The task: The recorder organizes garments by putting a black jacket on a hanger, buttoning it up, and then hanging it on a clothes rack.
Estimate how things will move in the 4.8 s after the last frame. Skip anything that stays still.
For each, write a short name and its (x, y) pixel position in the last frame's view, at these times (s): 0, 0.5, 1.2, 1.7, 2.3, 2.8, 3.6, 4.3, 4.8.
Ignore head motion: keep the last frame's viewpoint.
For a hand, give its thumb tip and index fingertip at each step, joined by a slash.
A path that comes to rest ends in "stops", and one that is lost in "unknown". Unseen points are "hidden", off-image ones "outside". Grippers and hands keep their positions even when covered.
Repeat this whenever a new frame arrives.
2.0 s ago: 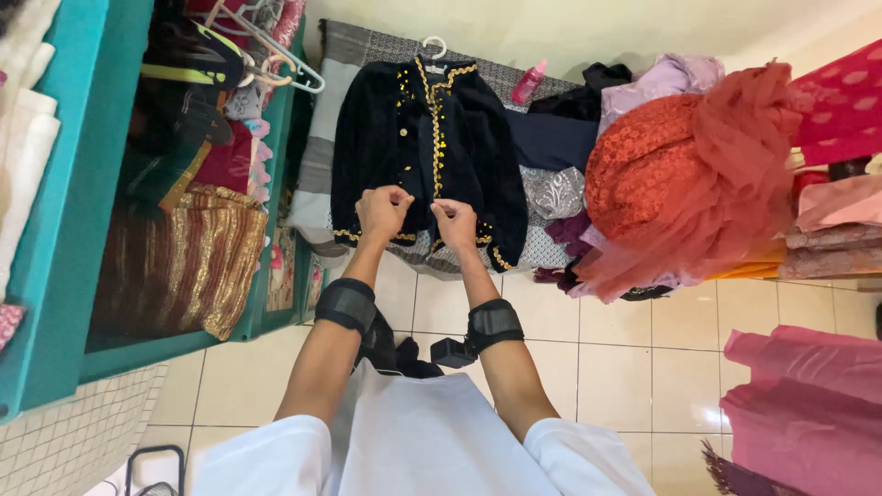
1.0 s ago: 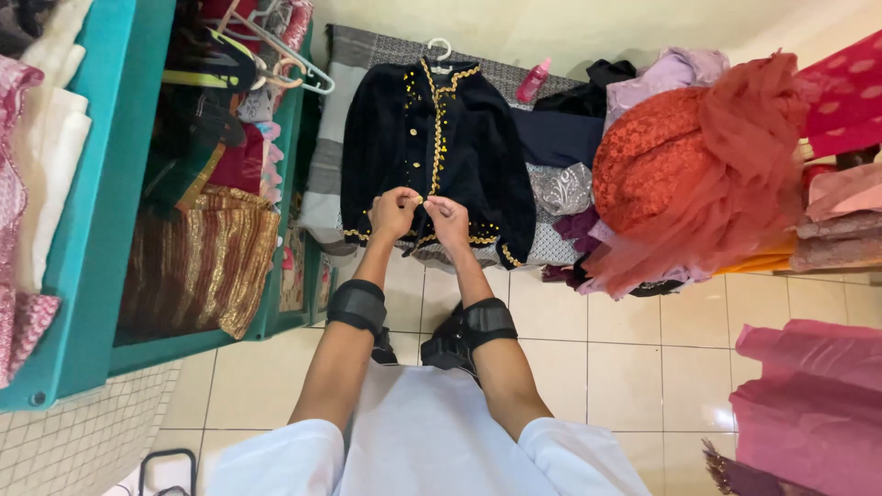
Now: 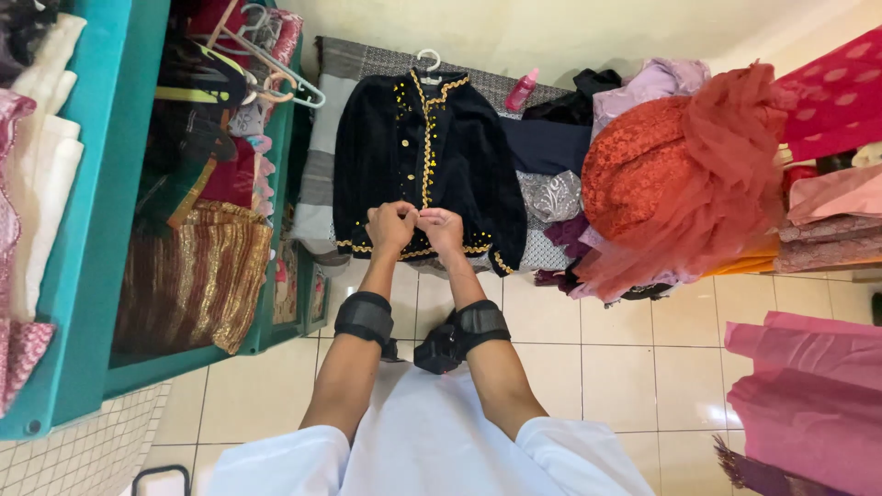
left hand: (415, 212)/(412, 210) (405, 211)/(406, 211) (411, 210)/(406, 214) (414, 210)/(407, 214) (409, 220)/(405, 217) (392, 209)/(391, 202) (415, 189)/(411, 182) (417, 178)/(411, 179) (412, 173)/(410, 173)
right hand: (416, 219)/(418, 213) (419, 219)/(423, 218) (415, 213)/(417, 215) (422, 216)/(419, 213) (421, 215)/(416, 215) (434, 202)/(439, 205) (430, 191)/(431, 185) (429, 190)/(430, 183) (439, 179)/(439, 176)

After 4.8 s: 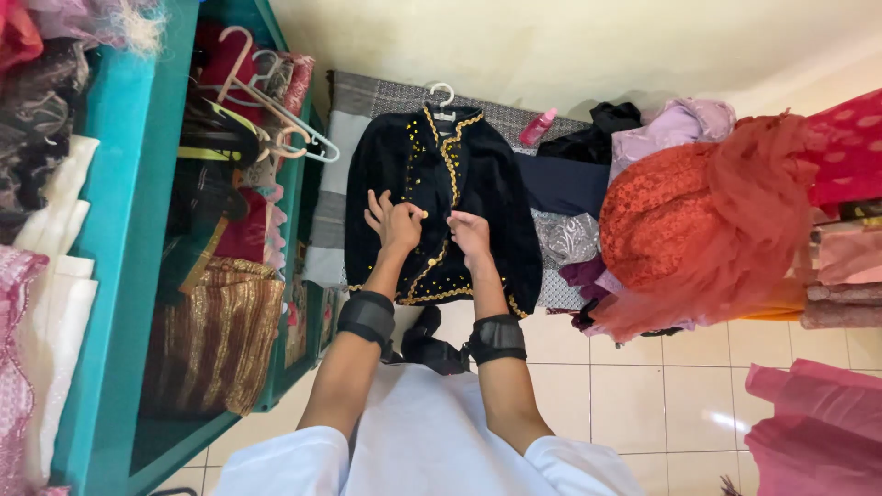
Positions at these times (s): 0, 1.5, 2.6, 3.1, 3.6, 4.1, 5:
left hand: (420, 215)/(418, 215) (427, 215)/(423, 216) (416, 201)/(411, 189) (417, 191)/(422, 183) (425, 188)/(420, 185) (417, 171)/(413, 169) (423, 178)/(421, 178)
right hand: (447, 218)/(448, 213) (430, 221)/(433, 220) (437, 180)/(450, 179) (431, 182)/(447, 187) (436, 185)/(443, 187) (438, 175)/(442, 170) (431, 181)/(431, 177)

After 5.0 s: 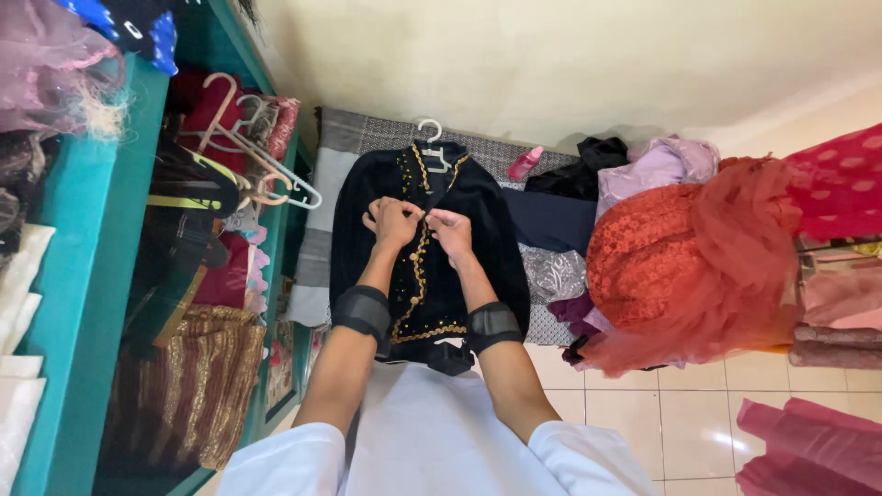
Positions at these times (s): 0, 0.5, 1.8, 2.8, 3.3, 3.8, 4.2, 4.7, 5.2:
left hand: (420, 215)/(418, 215) (418, 211)/(414, 213) (425, 223)/(420, 223) (425, 217)/(420, 223) (421, 218)/(416, 220) (405, 222)/(403, 213) (383, 230)/(381, 219) (412, 214)/(411, 205) (426, 206)/(426, 195)
right hand: (427, 217)/(427, 213) (426, 214)/(426, 217) (438, 222)/(437, 223) (435, 225)/(434, 224) (430, 223)/(425, 223) (440, 208)/(446, 211) (425, 199)/(434, 195) (456, 202)/(455, 205) (469, 225)/(469, 227)

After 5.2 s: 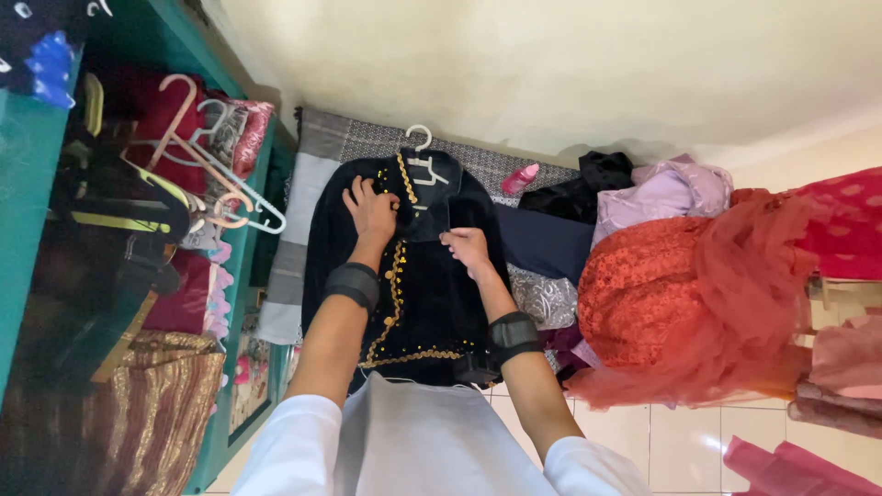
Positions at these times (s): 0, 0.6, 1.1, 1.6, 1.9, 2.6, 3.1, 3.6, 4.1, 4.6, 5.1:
left hand: (396, 213)/(396, 202) (394, 199)/(392, 197) (385, 194)/(384, 194) (384, 193)/(380, 194) (386, 189)/(382, 192) (396, 187)/(391, 187) (397, 186)/(396, 186) (397, 190)/(397, 187) stops
right hand: (441, 235)/(441, 238) (448, 227)/(447, 224) (442, 232)/(440, 225) (443, 239)/(442, 232) (447, 226)/(443, 220) (418, 200)/(415, 193) (411, 191)/(407, 186) (405, 195)/(403, 194) (399, 196)/(402, 195) (401, 194)/(405, 193) (402, 200)/(405, 204)

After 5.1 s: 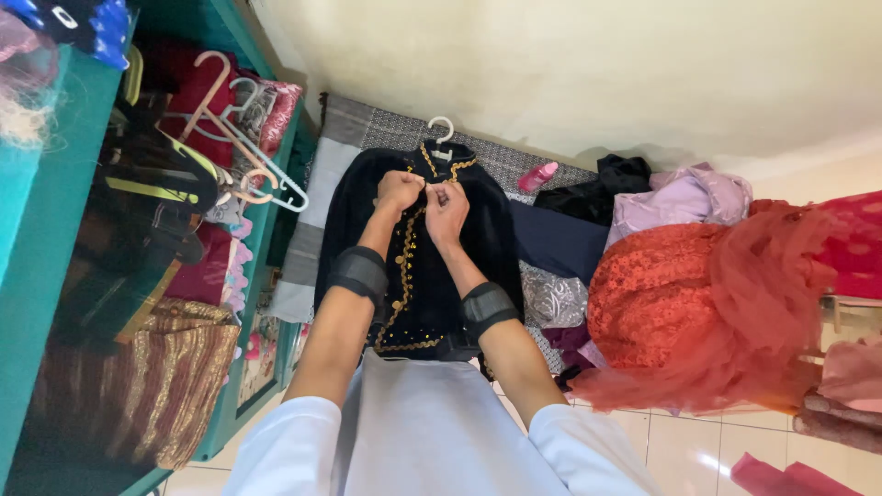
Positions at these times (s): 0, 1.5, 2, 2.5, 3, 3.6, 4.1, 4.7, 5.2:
black velvet jacket with gold trim: (419, 248) (423, 256) (412, 248) (415, 238) (418, 235) (420, 236) (414, 244) (412, 265) (417, 256)
left hand: (422, 182)/(421, 183) (362, 312)/(360, 300) (342, 351)/(340, 333) (356, 350)/(354, 323) (351, 308)/(348, 303) (359, 334)/(368, 325) (366, 345)/(367, 339) (341, 362)/(344, 353) (337, 353)/(342, 331)
right hand: (429, 186)/(431, 190) (421, 303)/(425, 293) (407, 344)/(407, 315) (458, 312)/(459, 313) (461, 308)/(460, 309) (440, 298)/(450, 285) (444, 314)/(446, 305) (389, 375)/(386, 366) (390, 366)/(392, 345)

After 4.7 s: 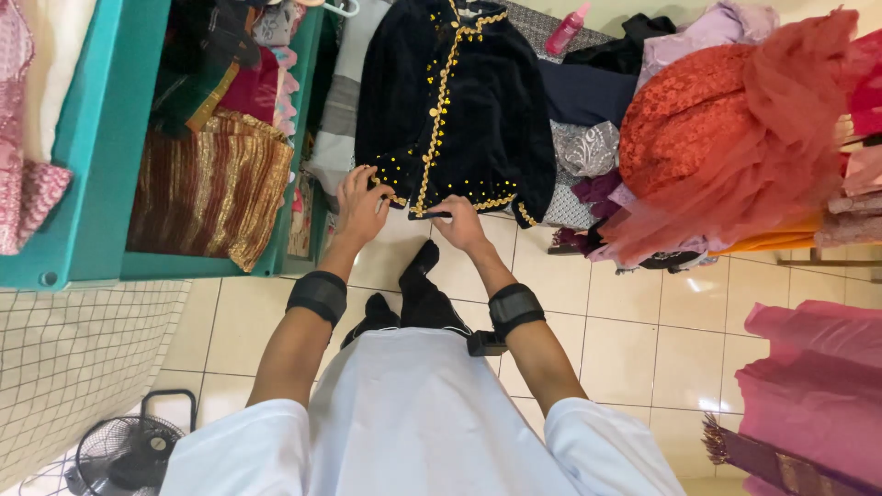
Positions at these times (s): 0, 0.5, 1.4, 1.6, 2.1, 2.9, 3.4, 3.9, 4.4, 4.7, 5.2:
black velvet jacket with gold trim: (452, 107) (455, 106) (458, 100) (460, 89) (463, 81) (479, 82) (488, 52) (504, 46) (560, 59) (558, 108) (575, 171)
white plastic hanger: (467, 8) (467, 8) (467, 8) (467, 8) (467, 8) outside outside outside outside outside (702, 25)
left hand: (388, 203)/(390, 194) (382, 203)/(386, 181) (397, 169)/(400, 158) (405, 138)/(408, 124) (443, 12)/outside outside outside outside outside outside (523, 49)/(514, 28)
right hand: (432, 220)/(429, 211) (431, 219)/(432, 199) (441, 187)/(440, 171) (457, 143)/(459, 133) outside outside outside outside outside (686, 48)/(702, 34) (747, 127)/(757, 125)

